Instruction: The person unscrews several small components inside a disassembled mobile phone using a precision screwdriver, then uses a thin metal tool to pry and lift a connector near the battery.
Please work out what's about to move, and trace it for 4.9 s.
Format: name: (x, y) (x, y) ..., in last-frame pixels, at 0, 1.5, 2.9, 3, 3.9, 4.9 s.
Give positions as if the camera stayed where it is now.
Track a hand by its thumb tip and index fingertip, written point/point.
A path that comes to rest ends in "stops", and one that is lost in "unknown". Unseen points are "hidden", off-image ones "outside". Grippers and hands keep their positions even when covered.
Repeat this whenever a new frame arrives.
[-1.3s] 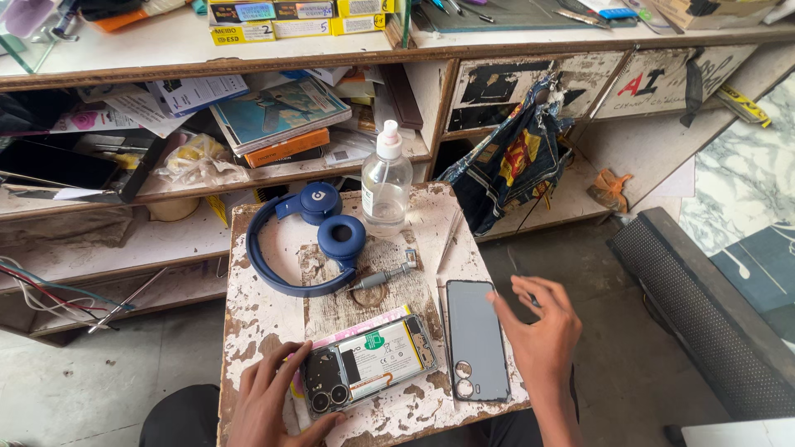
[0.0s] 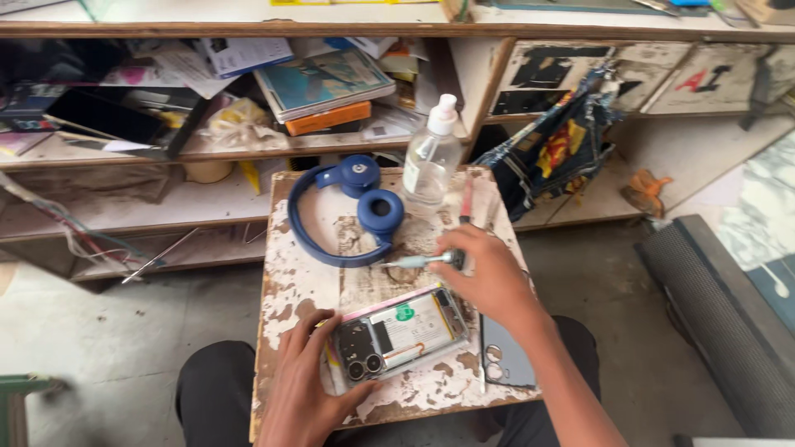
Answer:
grey precision screwdriver: (422, 261) (509, 296) (386, 321) (397, 313) (389, 312) (373, 313)
opened phone with exposed battery: (397, 335) (408, 343) (391, 346) (390, 346) (387, 345) (385, 350)
left hand: (372, 388)/(338, 312) (368, 405)/(313, 316) (360, 398)/(321, 329) stops
right hand: (435, 267)/(441, 251) (480, 297)/(531, 261) (353, 328)/(367, 295) (366, 320)/(377, 285) (357, 315)/(359, 281) (379, 318)/(349, 276)

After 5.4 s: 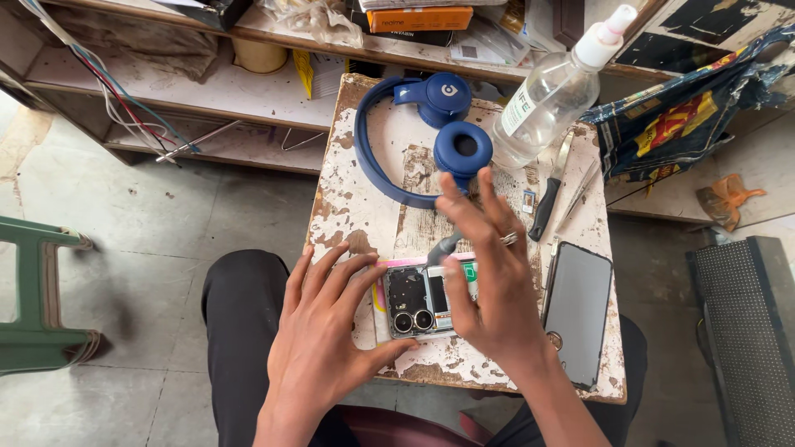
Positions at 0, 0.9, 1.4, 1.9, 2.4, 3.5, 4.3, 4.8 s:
grey precision screwdriver: (441, 251) (546, 281) (608, 319) (650, 320) hidden (568, 277) (442, 260) (424, 258)
grey phone back cover: (578, 310) (578, 310) (578, 310) (578, 310) (491, 237) (423, 227) stops
opened phone with exposed battery: (445, 297) (454, 293) (441, 292) (467, 286) (460, 300) (460, 300) (447, 300) (461, 288)
left hand: (412, 345)/(380, 261) (434, 290)/(433, 282) (522, 306)/(522, 294) (469, 295)/(469, 281) (394, 257)/(389, 249) (385, 242)/(391, 231) (409, 356)/(361, 255) (402, 347)/(371, 257)
right hand: (451, 256)/(446, 211) (532, 284)/(582, 250) (596, 317)/(651, 295) (576, 324)/(617, 315) (530, 240)/(540, 236) (548, 269)/(542, 245) (418, 275)/(454, 220) (372, 264)/(364, 233)

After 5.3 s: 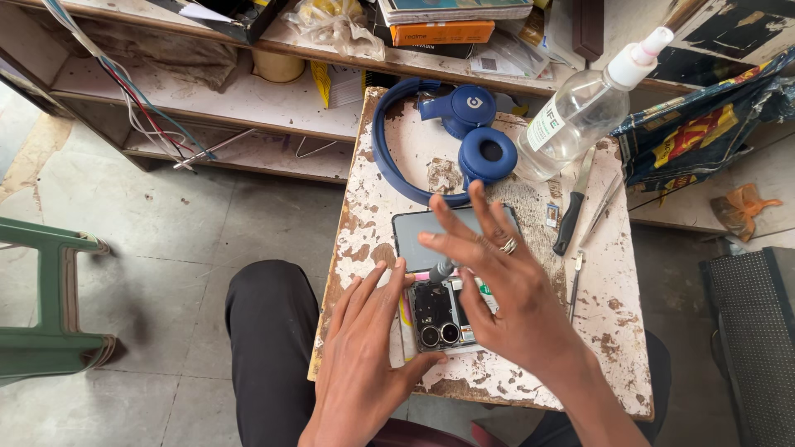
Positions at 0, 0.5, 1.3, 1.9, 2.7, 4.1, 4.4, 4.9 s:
grey precision screwdriver: (441, 269) (444, 269) (447, 271) (455, 263) (510, 266) (433, 278) (432, 287) (435, 277)
opened phone with exposed battery: (466, 310) (473, 311) (473, 313) (479, 313) (479, 313) (486, 312) stops
left hand: (442, 361)/(397, 258) (441, 362)/(399, 260) (441, 369)/(399, 262) (444, 335)/(396, 259) (424, 267)/(423, 258) (437, 364)/(409, 280) stops
right hand: (449, 275)/(431, 230) (443, 281)/(442, 236) (445, 277)/(444, 233) (463, 280)/(461, 224) (511, 273)/(539, 229) (411, 283)/(418, 234) (405, 285)/(413, 248) (419, 284)/(411, 238)

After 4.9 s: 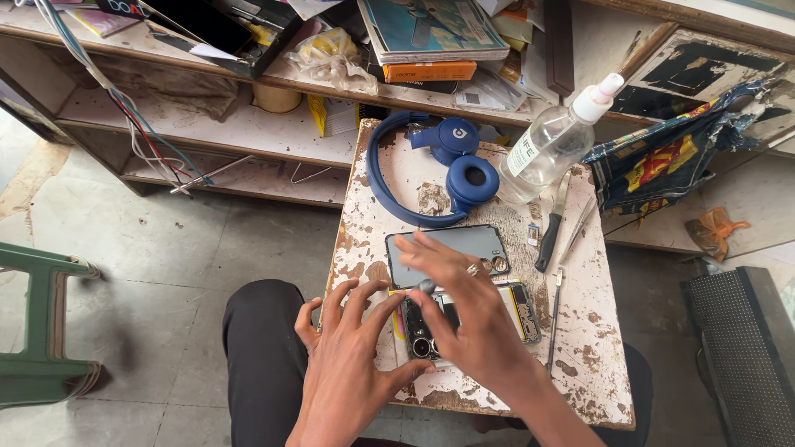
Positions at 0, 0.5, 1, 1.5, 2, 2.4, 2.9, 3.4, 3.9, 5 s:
grey precision screwdriver: (426, 287) (421, 273) (430, 275) (426, 283) (430, 278) (435, 279) (440, 282) (501, 286) (474, 312) hidden
left hand: (432, 370)/(405, 290) (425, 366)/(392, 291) (431, 376)/(403, 288) (433, 376)/(404, 285) (434, 376)/(404, 285) (436, 375)/(406, 285) (429, 335)/(403, 281) (428, 295)/(421, 288) (434, 378)/(393, 290) (425, 373)/(403, 294)
right hand: (411, 295)/(405, 251) (415, 291)/(400, 252) (419, 289)/(418, 229) (443, 285)/(424, 231) (435, 294)/(427, 235) (436, 288)/(439, 239) (439, 291)/(448, 243) (502, 291)/(532, 254) (479, 322)/(500, 281) (410, 328)/(417, 287)

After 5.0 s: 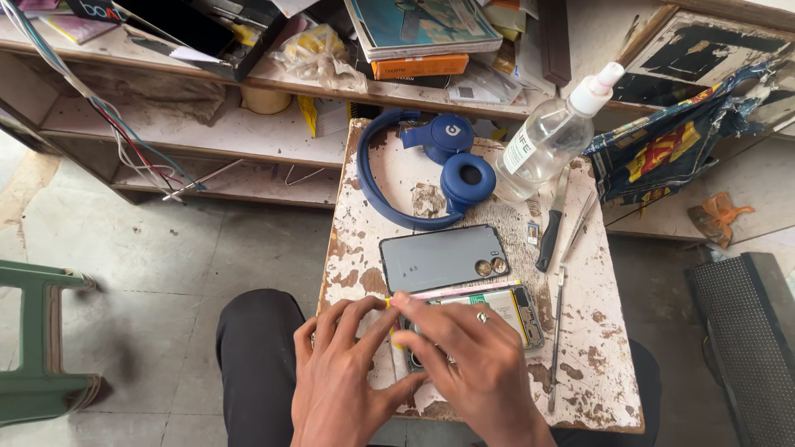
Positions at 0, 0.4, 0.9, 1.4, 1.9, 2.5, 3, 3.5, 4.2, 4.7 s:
grey precision screwdriver: hidden hidden (430, 322) (432, 323) (432, 318) (452, 321) (445, 324) (445, 327) (460, 334) (512, 311)
left hand: (423, 382)/(397, 303) (423, 385)/(397, 302) (426, 382)/(400, 299) (429, 382)/(400, 298) (424, 385)/(398, 296) (419, 343)/(413, 320) (421, 354)/(409, 305) (416, 352)/(407, 314) (409, 344)/(409, 331) (407, 286)/(406, 263)
right hand: (404, 339)/(408, 298) (413, 350)/(404, 299) (423, 329)/(424, 291) (459, 321)/(437, 287) (443, 333)/(439, 284) (453, 334)/(472, 278) (447, 337)/(458, 289) (445, 340)/(459, 293) (465, 345)/(488, 302) (523, 315)/(544, 281)

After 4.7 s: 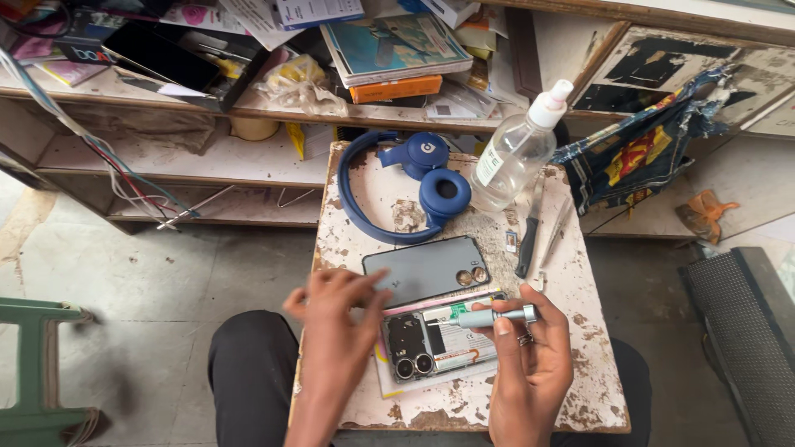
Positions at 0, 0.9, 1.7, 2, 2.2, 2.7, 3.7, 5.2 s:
grey precision screwdriver: (489, 318) (447, 339) (431, 335) (435, 316) (432, 326) (434, 327) (436, 325) (435, 365)
left hand: (388, 298)/(387, 276) (408, 392)/(374, 312) (407, 392)/(376, 313) (407, 394)/(378, 313) (407, 391)/(380, 317) (408, 394)/(376, 313) (411, 393)/(379, 317) (407, 395)/(376, 307)
right hand: (500, 322)/(519, 287) (454, 350)/(464, 306) (423, 349)/(426, 305) (433, 331)/(436, 276) (432, 343)/(433, 292) (444, 333)/(443, 287) (452, 336)/(445, 294) (429, 373)/(455, 335)

